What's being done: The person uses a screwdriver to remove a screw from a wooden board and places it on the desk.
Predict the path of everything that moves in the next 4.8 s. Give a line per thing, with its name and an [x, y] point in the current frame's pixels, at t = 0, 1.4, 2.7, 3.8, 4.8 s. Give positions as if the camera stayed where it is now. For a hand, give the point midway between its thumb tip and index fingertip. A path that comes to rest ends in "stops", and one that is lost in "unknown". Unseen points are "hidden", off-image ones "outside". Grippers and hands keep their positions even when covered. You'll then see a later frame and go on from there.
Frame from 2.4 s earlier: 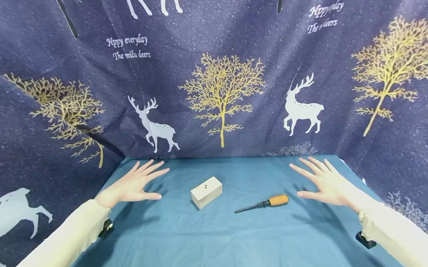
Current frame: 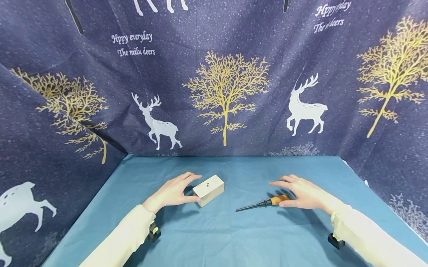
small pale wooden block: [209, 191] [210, 191] [211, 191] [216, 194] [228, 199]
orange-handled screwdriver: [266, 202] [267, 204] [261, 193] [253, 186] [244, 171]
small metal screw: [208, 185] [208, 185] [210, 186] [214, 188] [228, 193]
left hand: [200, 189] [202, 193] [202, 190] [207, 194] [219, 198]
right hand: [274, 195] [280, 205] [271, 187] [257, 173] [247, 155]

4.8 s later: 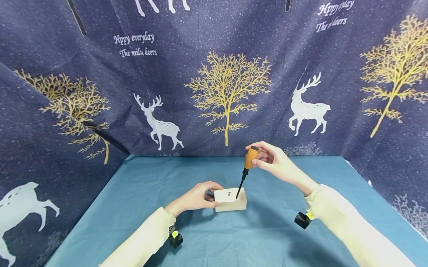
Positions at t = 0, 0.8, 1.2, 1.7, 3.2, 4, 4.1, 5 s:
small pale wooden block: [230, 200] [230, 201] [230, 203] [230, 203] [230, 203] [230, 204] [230, 204] [233, 208]
orange-handled screwdriver: [245, 171] [239, 168] [238, 170] [239, 172] [235, 171] [235, 171] [235, 171] [239, 175]
small metal screw: [229, 194] [229, 196] [229, 198] [229, 197] [229, 197] [229, 198] [230, 198] [232, 203]
right hand: [249, 155] [243, 151] [242, 153] [242, 156] [236, 150] [237, 147] [238, 147] [240, 157]

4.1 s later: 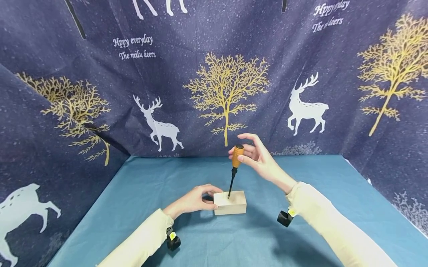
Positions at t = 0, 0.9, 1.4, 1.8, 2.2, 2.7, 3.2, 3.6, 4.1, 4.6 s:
right hand: [237, 146] [239, 157] [240, 153] [237, 154] [239, 153] [236, 154] [235, 152] [235, 150] [241, 151] [234, 155]

